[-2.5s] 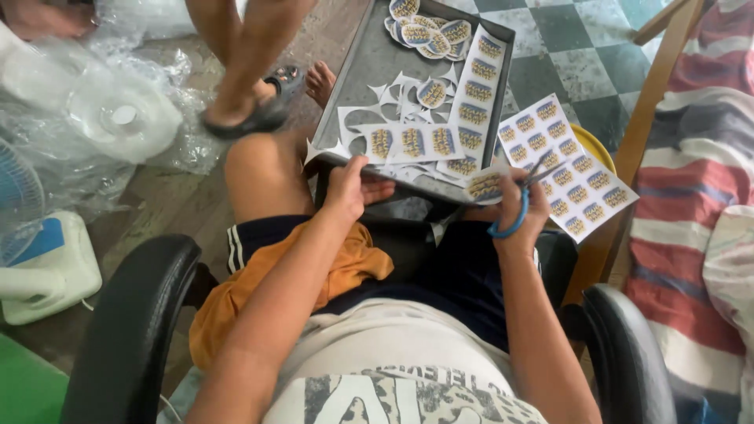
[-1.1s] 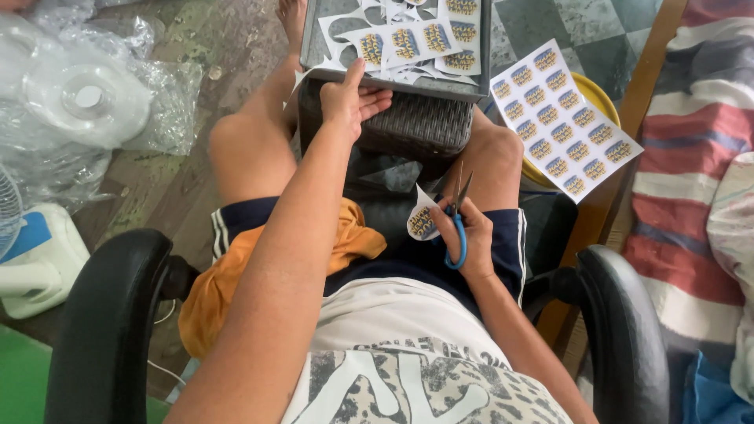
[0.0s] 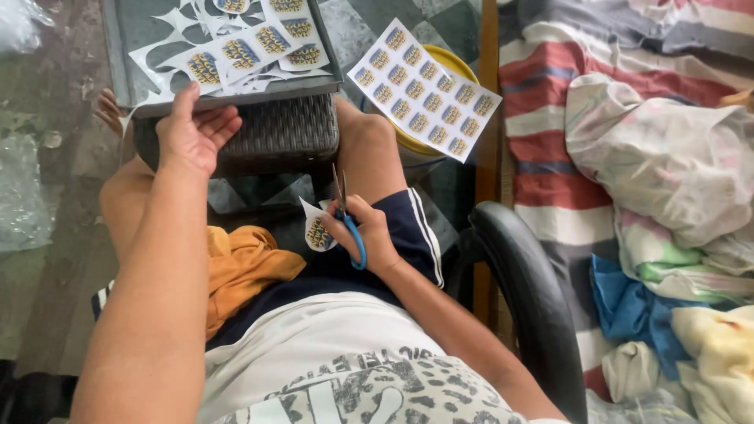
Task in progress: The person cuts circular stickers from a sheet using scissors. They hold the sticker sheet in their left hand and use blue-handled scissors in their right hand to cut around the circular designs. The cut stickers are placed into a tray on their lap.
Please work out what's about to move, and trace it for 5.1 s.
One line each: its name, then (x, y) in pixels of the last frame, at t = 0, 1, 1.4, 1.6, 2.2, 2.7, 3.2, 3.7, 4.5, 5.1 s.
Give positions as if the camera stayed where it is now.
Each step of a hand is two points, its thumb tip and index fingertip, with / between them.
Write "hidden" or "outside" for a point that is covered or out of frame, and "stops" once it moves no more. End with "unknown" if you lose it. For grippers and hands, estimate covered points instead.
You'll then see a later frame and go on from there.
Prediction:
gray metal tray: (218, 33) (221, 32) (224, 51) (221, 43) (224, 39) (231, 74) (237, 48) (237, 52) (236, 59) (235, 61)
blue-handled scissors: (344, 216) (350, 216) (349, 216) (349, 216) (270, 142) (329, 229) stops
single oval New Year sticker: (319, 232) (320, 233) (321, 233) (320, 234) (245, 163) (318, 254) (319, 260) stops
left hand: (195, 83)/(204, 97) (201, 90)/(218, 98) (201, 92)/(219, 100) (200, 91)/(217, 100) (204, 93)/(216, 98) (203, 95)/(220, 104) (204, 61)/(220, 76) (203, 67)/(220, 81) (209, 84)/(221, 96) (208, 84)/(221, 97)
right hand: (325, 217)/(331, 215) (327, 216)/(334, 220) (328, 217)/(335, 221) (328, 217)/(335, 220) (243, 139)/(249, 146) (315, 235)/(315, 236) (314, 241)/(317, 242) (313, 240)/(314, 243) stops

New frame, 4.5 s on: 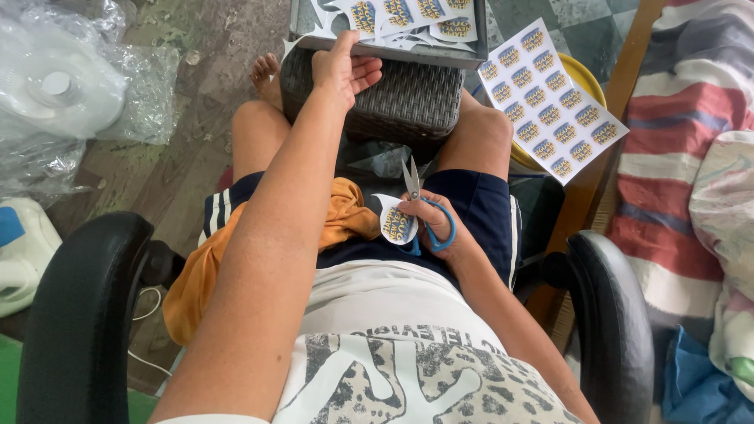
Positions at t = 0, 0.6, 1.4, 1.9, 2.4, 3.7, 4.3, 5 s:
gray metal tray: (389, 15) (388, 18) (388, 17) (389, 12) (389, 10) (390, 10) (390, 8) outside

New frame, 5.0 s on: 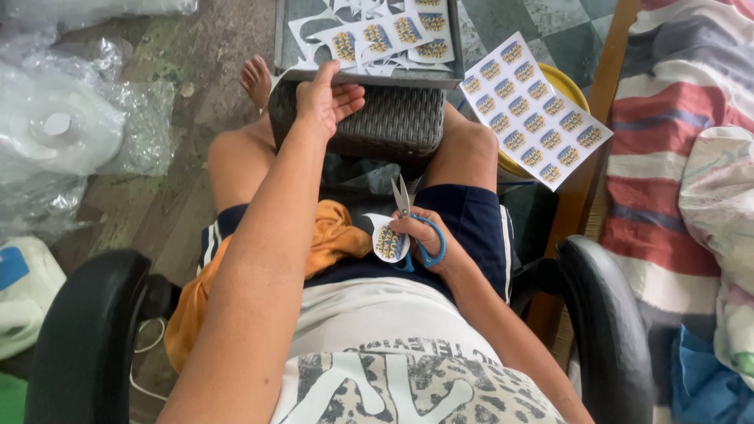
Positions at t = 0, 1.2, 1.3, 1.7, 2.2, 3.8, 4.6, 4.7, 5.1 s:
gray metal tray: (368, 24) (371, 83) (371, 83) (371, 83) (375, 97) (356, 85) stops
blue-handled scissors: (406, 216) (469, 138) (470, 137) (476, 144) (467, 160) (446, 116) (416, 142) (416, 152) (406, 161)
single oval New Year sticker: (389, 241) (451, 161) (452, 160) (456, 170) (439, 186) (400, 151) (364, 155) (354, 142) (359, 150)
short strip of three stickers: (376, 38) (384, 167) (379, 172) (372, 152) (371, 131) stops
left hand: (340, 62)/(348, 75) (275, 213)/(300, 218) (270, 208)/(279, 211) (280, 155)/(279, 169) (291, 93)/(272, 59) (370, 234)/(357, 229) (354, 141)/(354, 146) (352, 140)/(350, 148) (361, 148)/(351, 156)
right hand: (391, 223)/(393, 223) (458, 135)/(464, 100) (459, 135)/(464, 99) (460, 145)/(459, 146) (449, 165)/(448, 164) (417, 124)/(421, 123) (393, 147)/(396, 148) (393, 160)/(397, 152) (392, 177)/(404, 191)

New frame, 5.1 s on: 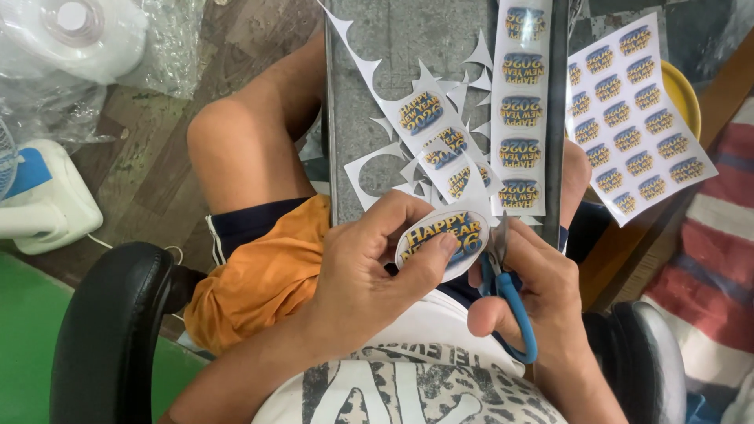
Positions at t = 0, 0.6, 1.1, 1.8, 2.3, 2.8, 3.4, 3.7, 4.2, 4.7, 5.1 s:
blue-handled scissors: (500, 266) (497, 265) (496, 266) (500, 277) (488, 290) (481, 281) (485, 288) (487, 293) (489, 297) (482, 298) (482, 300)
single oval New Year sticker: (444, 241) (446, 247) (441, 252) (437, 265) (410, 265) (423, 260) (425, 267) (424, 271) (419, 285) (415, 288) (412, 286)
left hand: (448, 240)/(433, 245) (452, 244)/(438, 249) (449, 250)/(438, 251) (445, 263)/(439, 264) (433, 250)/(422, 239) (454, 261)/(449, 243) (453, 275)/(444, 268) (450, 280)/(446, 275) (450, 271)/(452, 264) (444, 274)/(448, 269) (443, 274)/(447, 272)
right hand: (489, 320)/(479, 279) (483, 313)/(483, 276) (484, 316)/(486, 287) (491, 336)/(515, 304) (480, 350)/(484, 304) (464, 346)/(476, 288) (469, 353)/(503, 309) (471, 357)/(495, 317) (481, 365)/(484, 319) (468, 367)/(485, 307) (466, 365)/(485, 315)

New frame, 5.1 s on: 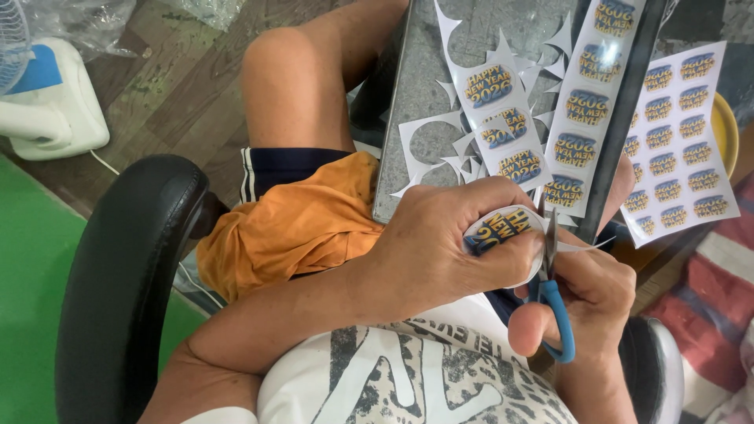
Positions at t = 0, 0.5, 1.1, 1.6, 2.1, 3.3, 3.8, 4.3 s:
blue-handled scissors: (547, 276) (551, 281) (538, 239) (522, 229) (547, 198) (612, 136) (581, 236) (568, 223)
single oval New Year sticker: (503, 241) (510, 247) (492, 217) outside outside outside outside hidden
short strip of three stickers: (503, 128) (503, 128) (503, 128) (503, 128) (504, 133) (489, 193) (485, 235) (483, 229)
left hand: (529, 238)/(529, 238) (535, 249)/(526, 256) (520, 203)/(522, 216) outside (438, 31)/(450, 22) (518, 163)/(523, 144) (520, 208)/(507, 194) (519, 195)/(521, 176)
right hand: (533, 333)/(535, 294) (537, 342)/(545, 301) (608, 253)/(508, 266) (573, 215)/(490, 234) (551, 193)/(513, 186) (574, 131)/(580, 122) (548, 274)/(543, 237) (534, 251)/(549, 234)

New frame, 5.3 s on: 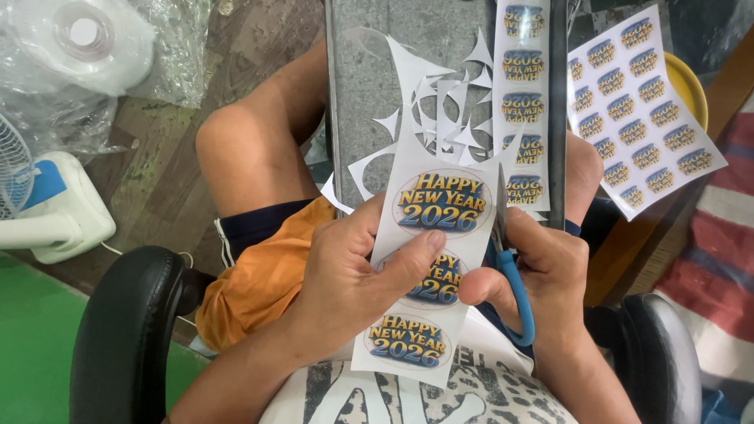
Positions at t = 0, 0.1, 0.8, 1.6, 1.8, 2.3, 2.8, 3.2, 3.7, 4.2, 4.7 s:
blue-handled scissors: (501, 247) (503, 250) (508, 260) (511, 255) (513, 257) (517, 261) (495, 249) (503, 233) (519, 252) stops
short strip of three stickers: (425, 276) (424, 275) (418, 292) (422, 302) (422, 303) (420, 310) (406, 292) (406, 269) (421, 286) (418, 289) (415, 293)
left hand: (435, 236)/(444, 213) (434, 238)/(444, 213) (429, 254)/(433, 246) (439, 262)/(414, 272) (437, 263)/(426, 266) (437, 272)/(438, 265) (422, 257)/(427, 252) (420, 234)/(425, 225) (442, 250)/(444, 244) (437, 251)/(447, 242) (436, 257)/(434, 252)
right hand: (470, 291)/(526, 271) (474, 293)/(532, 273) (491, 320)/(518, 288) (500, 328)/(515, 274) (506, 330)/(515, 281) (514, 338)/(519, 292) (496, 290)/(509, 271) (505, 274)/(490, 254) (517, 327)/(518, 280) (499, 323)/(537, 279) (505, 325)/(550, 281)

